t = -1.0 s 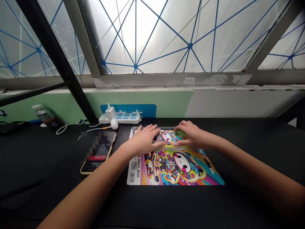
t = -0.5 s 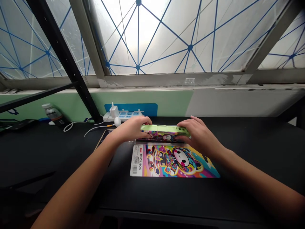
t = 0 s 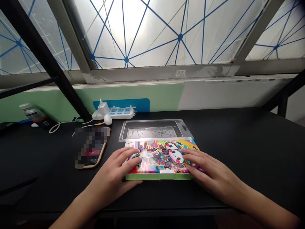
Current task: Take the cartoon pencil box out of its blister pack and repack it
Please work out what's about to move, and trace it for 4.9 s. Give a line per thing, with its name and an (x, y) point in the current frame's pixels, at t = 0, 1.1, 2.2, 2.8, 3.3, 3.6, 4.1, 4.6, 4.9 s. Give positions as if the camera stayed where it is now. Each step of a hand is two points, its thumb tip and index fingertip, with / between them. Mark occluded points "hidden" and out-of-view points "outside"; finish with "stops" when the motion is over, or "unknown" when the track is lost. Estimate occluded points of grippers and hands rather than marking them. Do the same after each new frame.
green cartoon pencil box: (161, 165) (167, 162) (163, 156) (160, 158) (159, 157) (160, 157) (161, 158) (161, 155) (161, 146)
left hand: (136, 175)/(143, 161) (135, 177)/(125, 139) (132, 167)/(132, 143) (132, 170)/(129, 142) (127, 162)/(133, 146) (123, 162)/(129, 145) (131, 166)/(129, 144) (133, 170)/(126, 140) (131, 161)/(120, 135)
right hand: (195, 171)/(184, 169) (195, 139)/(188, 143) (185, 151)/(191, 157) (155, 147)/(158, 148) (158, 144)/(158, 144) (178, 192)/(181, 185) (197, 170)/(187, 144) (194, 164)/(190, 143) (199, 153)/(193, 135)

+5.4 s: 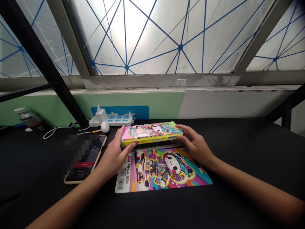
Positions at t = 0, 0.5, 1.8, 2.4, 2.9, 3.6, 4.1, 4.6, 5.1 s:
green cartoon pencil box: (151, 134) (151, 136) (148, 137) (146, 140) (138, 148) (141, 152) (144, 153) (146, 153) (150, 157)
clear plastic blister tray: (152, 143) (152, 143) (151, 138) (149, 140) (141, 149) (145, 153) (148, 153) (150, 153) (153, 158)
colorful printed backing card: (162, 169) (162, 169) (167, 176) (180, 187) (194, 163) (202, 161) (209, 159) (213, 156) (208, 166)
left hand: (133, 140)/(124, 125) (132, 144)/(126, 130) (140, 148)/(141, 134) (145, 142)/(147, 135) (146, 147)/(148, 141) (148, 151)/(149, 144) (149, 154)/(150, 145) (150, 156)/(150, 145) (158, 164)/(159, 150)
right hand: (178, 134)/(175, 126) (177, 140)/(174, 132) (166, 170)/(164, 159) (175, 161)/(183, 159) (183, 143)/(186, 146) (185, 144)/(186, 142) (187, 147)/(192, 148) (190, 144)/(195, 144) (181, 149)/(186, 152)

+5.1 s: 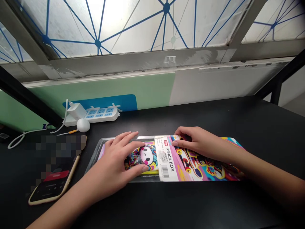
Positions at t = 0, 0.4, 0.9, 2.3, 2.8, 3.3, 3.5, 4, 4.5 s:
green cartoon pencil box: (136, 156) (146, 157) (144, 156) hidden (146, 140) (146, 151) stops
clear plastic blister tray: (138, 159) (148, 159) (146, 158) hidden (147, 135) (147, 152) stops
colorful printed backing card: (203, 158) (208, 152) (195, 151) (161, 156) (150, 149) (149, 162) (151, 163) (150, 160) (149, 161)
left hand: (146, 164)/(146, 146) (120, 127)/(123, 129) (93, 124)/(111, 121) unknown
right hand: (172, 142)/(178, 143) (181, 140)/(184, 140) (166, 138)/(168, 135) (163, 142)/(165, 139) (172, 140)/(174, 136) (170, 160)/(169, 162) (164, 165)/(165, 168) (158, 174)/(153, 166) (158, 168)/(151, 142)

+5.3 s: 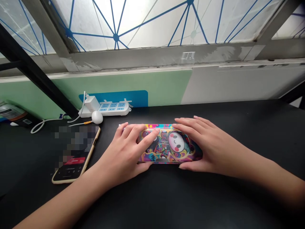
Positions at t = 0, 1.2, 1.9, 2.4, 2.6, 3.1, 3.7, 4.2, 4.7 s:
green cartoon pencil box: (161, 146) hidden hidden hidden hidden hidden (145, 158) (145, 154) (154, 148)
clear plastic blister tray: (162, 146) hidden hidden hidden hidden hidden (144, 160) (144, 157) (155, 148)
colorful printed backing card: (162, 140) (170, 142) (165, 145) (166, 144) (172, 143) (177, 144) (194, 147) (199, 146) (211, 145)
left hand: (147, 155)/(157, 132) (153, 155)/(149, 150) (156, 168)/(151, 132) (154, 166)/(151, 134) (156, 166)/(151, 133) (157, 168)/(151, 132) (162, 174)/(155, 133) (161, 173)/(154, 132) (157, 164)/(155, 137)
right hand: (181, 162)/(173, 129) (180, 154)/(168, 147) (172, 167)/(156, 150) (182, 196)/(162, 150) (191, 188)/(173, 149) (169, 175)/(156, 144) (194, 170)/(179, 147) (180, 172)/(164, 143) (176, 166)/(169, 141)

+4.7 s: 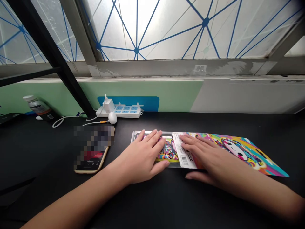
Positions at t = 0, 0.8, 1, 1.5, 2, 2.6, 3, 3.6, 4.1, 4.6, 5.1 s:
green cartoon pencil box: (167, 150) (166, 147) (161, 145) (159, 143) (166, 137) (166, 137) (167, 138) (165, 137) (164, 138) (162, 138) (167, 133)
clear plastic blister tray: (168, 151) (167, 148) (164, 146) (162, 143) (170, 138) (170, 138) (170, 139) (169, 138) (165, 138) stops
colorful printed backing card: (223, 153) (224, 150) (226, 151) (257, 156) (192, 196) (176, 166) (174, 167) (171, 167) stops
left hand: (170, 165)/(167, 141) (164, 156)/(161, 139) (156, 148)/(156, 137) (155, 145)/(152, 137) (160, 142)/(160, 133) (159, 142)/(160, 132) (159, 142)/(160, 132) (155, 140)/(158, 132) (157, 141)/(158, 130) (151, 139)/(149, 125) (149, 140)/(147, 126)
right hand: (187, 170)/(180, 145) (203, 158)/(187, 147) (208, 159)/(192, 149) (242, 166)/(225, 151) (178, 225)/(157, 206) (149, 196)/(144, 175) (146, 187)/(146, 175) (149, 172)/(152, 171) (178, 141)/(176, 131) (178, 138)/(179, 133) (196, 141)/(196, 140)

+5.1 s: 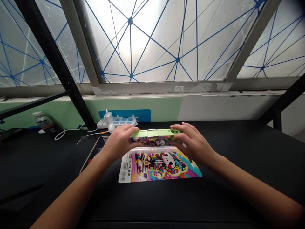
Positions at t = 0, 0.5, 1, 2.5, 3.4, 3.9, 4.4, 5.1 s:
green cartoon pencil box: (155, 137) (159, 170) (162, 171) (160, 173) (162, 170) (163, 170) (161, 169) (163, 171)
left hand: (142, 143)/(140, 132) (138, 183)/(142, 166) (135, 184)/(130, 153) (134, 176)/(136, 167) (137, 182)/(132, 153) (137, 180)/(131, 152) (136, 183)/(134, 157) (125, 182)/(125, 154)
right hand: (174, 142)/(174, 141) (191, 177)/(184, 175) (186, 186)/(179, 164) (188, 161)/(189, 169) (170, 166)/(171, 155) (157, 156)/(158, 156) (201, 227)/(188, 181) (196, 175)/(191, 158)

